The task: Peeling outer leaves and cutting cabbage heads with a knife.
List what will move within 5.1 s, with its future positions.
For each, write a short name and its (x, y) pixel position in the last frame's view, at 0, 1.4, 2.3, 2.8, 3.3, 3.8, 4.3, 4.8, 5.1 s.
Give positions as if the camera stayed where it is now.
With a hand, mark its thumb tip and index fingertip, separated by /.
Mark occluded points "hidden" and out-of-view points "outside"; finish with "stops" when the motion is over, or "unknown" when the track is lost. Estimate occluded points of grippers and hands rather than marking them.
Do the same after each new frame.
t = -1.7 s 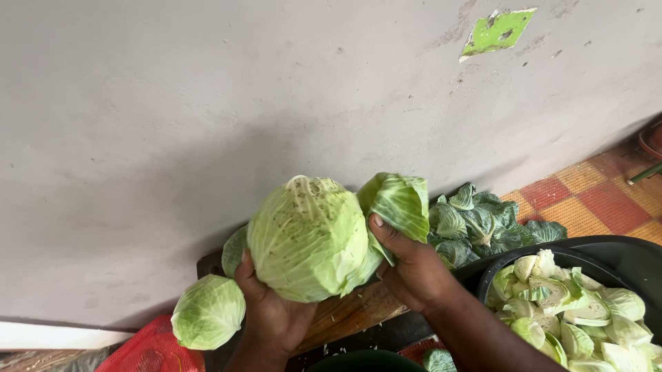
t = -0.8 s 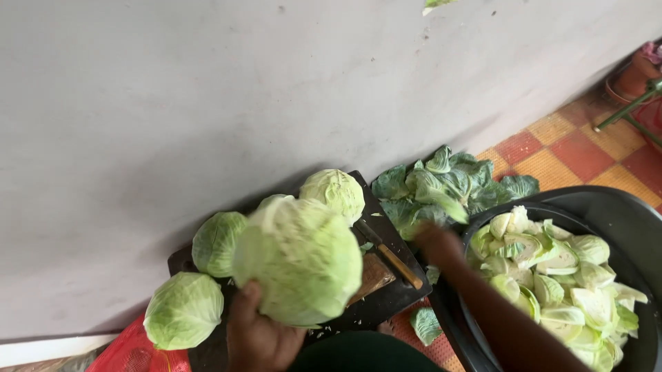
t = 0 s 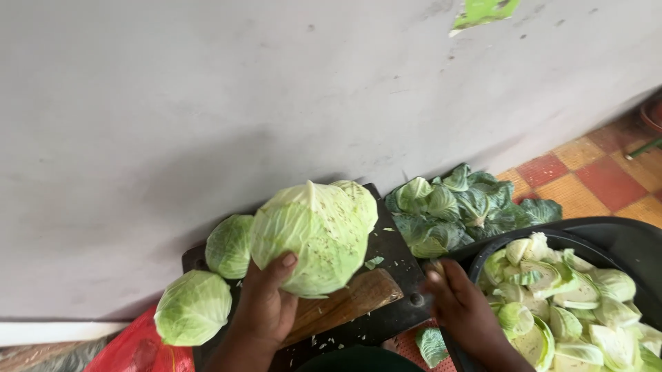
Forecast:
large pale cabbage with speckled leaves: (308, 239) (299, 220) (323, 243) (317, 242) (315, 239) (319, 229) (315, 230) (320, 227) (314, 222)
wooden-handled knife: (434, 270) (422, 238) (354, 234) (358, 238) (424, 231) (331, 245) (350, 218) (448, 194) (355, 223)
left hand: (290, 259)/(293, 222) (267, 249)/(278, 203) (320, 263)/(307, 206) (319, 263)/(300, 206) (291, 262)/(296, 214) (299, 254)/(302, 211) (289, 251)/(307, 214) (298, 259)/(309, 202) (324, 269)/(291, 190)
right hand: (432, 274)/(425, 275) (424, 270)/(423, 276) (393, 290)/(383, 285) (382, 292)/(387, 273) (434, 267)/(434, 273) (366, 302)/(370, 287) (380, 268)/(389, 264) (431, 229)/(430, 238) (386, 280)/(385, 268)

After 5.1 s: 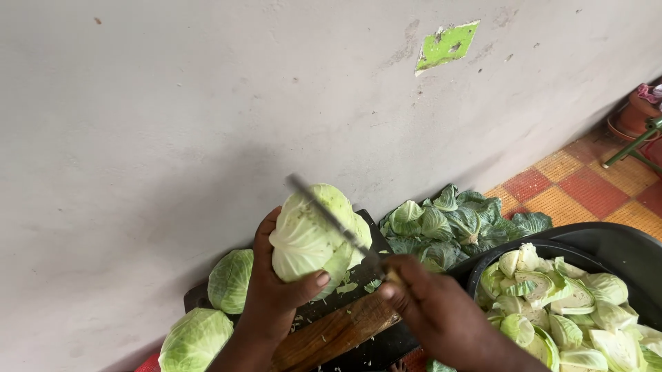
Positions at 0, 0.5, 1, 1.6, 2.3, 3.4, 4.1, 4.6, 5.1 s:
large pale cabbage with speckled leaves: (311, 239) (310, 253) (320, 256) (323, 255) (320, 257) (310, 262) (265, 321) (326, 342) (275, 302)
wooden-handled knife: (350, 238) (353, 253) (419, 244) (345, 247) (435, 235) (404, 262) (403, 281) (410, 283) (410, 283)
round light green cabbage: (197, 341) (197, 341) (197, 341) (197, 341) (197, 341) (197, 341) (197, 341) (197, 341) (178, 341)
left hand: (324, 280)/(288, 213) (331, 292)/(290, 222) (327, 305)/(300, 221) (342, 297)/(300, 221) (325, 308)/(297, 224) (271, 294)/(293, 246) (222, 357)/(243, 308) (297, 353)/(318, 337) (212, 350)/(186, 351)
right hand: (383, 287)/(381, 277) (384, 295)/(388, 273) (430, 272)/(438, 274) (381, 291)/(389, 282) (443, 264)/(448, 263) (417, 294)/(425, 285) (391, 287)/(397, 274) (348, 308)/(330, 328) (283, 291)/(292, 275)

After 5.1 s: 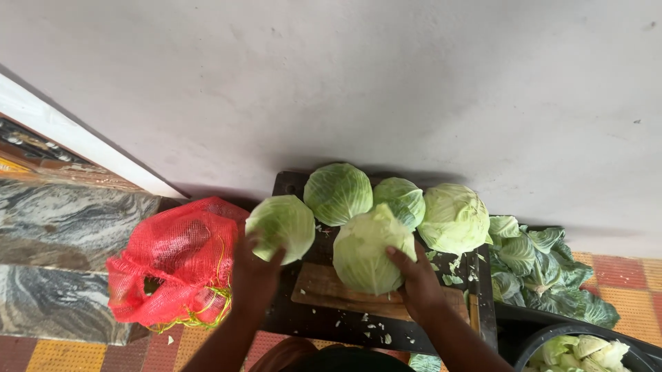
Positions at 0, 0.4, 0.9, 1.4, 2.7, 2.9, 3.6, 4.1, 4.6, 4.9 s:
large pale cabbage with speckled leaves: (372, 251) (369, 243) (385, 199) (378, 181) (385, 192) (385, 192) (385, 192) (385, 192) hidden hidden
left hand: (291, 249)/(265, 232) (289, 245)/(252, 195) (284, 249)/(254, 196) (286, 252)/(256, 200) (224, 267)/(233, 273) (265, 281)/(269, 287) (285, 292)/(280, 289) unknown
right hand: (391, 249)/(394, 235) (386, 245)/(411, 245) (417, 209)/(412, 206) (421, 201)/(424, 204) (386, 321)/(390, 323) (398, 323)/(405, 318) (416, 306)/(418, 298) (357, 302)/(352, 290) (217, 277)/(223, 275) (177, 290)/(168, 289)

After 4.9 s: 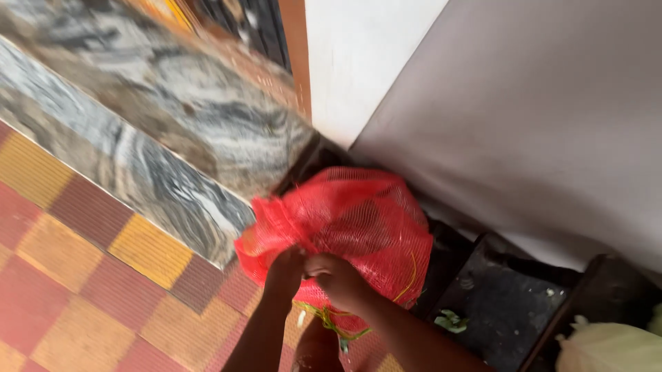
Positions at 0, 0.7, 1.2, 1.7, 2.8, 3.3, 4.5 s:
red mesh sack: (339, 243) (318, 243) (298, 236) (307, 240) outside stops
dark green leafy cabbage: hidden hidden (325, 233) (317, 222) (322, 283) (388, 337) outside
left hand: (301, 255)/(298, 254) (320, 288)/(317, 271) (306, 205)/(307, 202) (300, 203)/(305, 202) (302, 261)/(311, 273) (336, 311)/(371, 289) unknown
right hand: (320, 276)/(308, 266) (355, 209)/(374, 207) (341, 266)/(353, 233) (307, 230)/(329, 204) (301, 242)/(310, 249) outside/(424, 284) unknown

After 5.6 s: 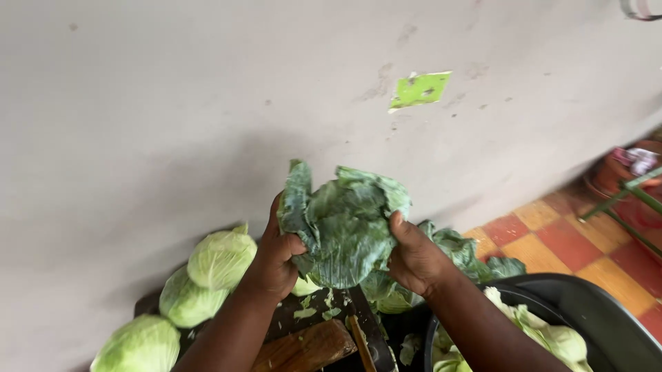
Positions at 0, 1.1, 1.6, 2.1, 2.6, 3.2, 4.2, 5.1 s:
wooden-handled knife: (357, 333) (357, 333) (357, 333) (357, 333) (370, 309) (344, 278) (183, 271) (237, 279)
dark green leafy cabbage: (343, 227) (232, 240) (292, 264) (282, 264) (272, 281) (234, 259) (243, 246) (258, 286)
dark green cabbage leaf: hidden (352, 214) (332, 218) (424, 208) hidden hidden hidden hidden
left hand: (300, 242)/(302, 186) (190, 239)/(232, 215) (262, 263)/(285, 250) (270, 277)/(279, 259) (259, 295)/(267, 275) (211, 277)/(243, 248) (242, 253)/(240, 228) (258, 289)/(247, 276)
right hand: (404, 214)/(396, 210) (352, 227)/(340, 233) (338, 231)/(321, 230) (405, 217)/(401, 229) (364, 312)/(375, 306) (376, 306)/(380, 305) (302, 291)/(318, 281) (325, 330)/(326, 319)

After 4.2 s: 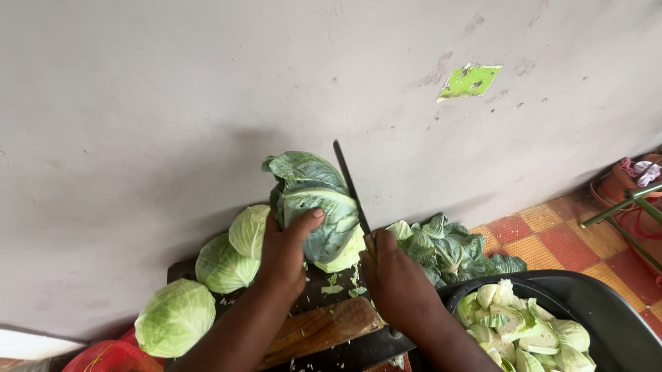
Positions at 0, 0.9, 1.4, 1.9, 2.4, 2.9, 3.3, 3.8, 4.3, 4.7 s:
wooden-handled knife: (358, 207) (343, 228) (354, 280) (351, 313) (311, 304) (347, 286) (357, 278) (355, 292) (351, 301) (353, 306)
dark green leafy cabbage: (313, 210) (314, 251) (306, 273) (262, 286) (238, 319) (275, 314) (290, 321) (315, 295) stops
wooden cutting board: (316, 331) (316, 331) (316, 331) (312, 329) (318, 312) (325, 307) (326, 297) (315, 295) stops
left hand: (319, 214)/(306, 193) (319, 253)/(300, 241) (307, 268)/(296, 260) (246, 294)/(251, 277) (217, 326)/(229, 301) (268, 316)/(272, 306) (278, 321)/(280, 310) (323, 296)/(294, 292) (330, 301)/(297, 297) (330, 302)/(300, 294)
right hand: (366, 258)/(378, 250) (374, 299)/(374, 289) (352, 309)/(356, 306) (345, 339)/(353, 307) (315, 336)/(322, 298) (364, 327)/(361, 285) (385, 297)/(368, 272) (366, 328)/(378, 328) (378, 344)/(376, 334) (351, 328)/(359, 317)

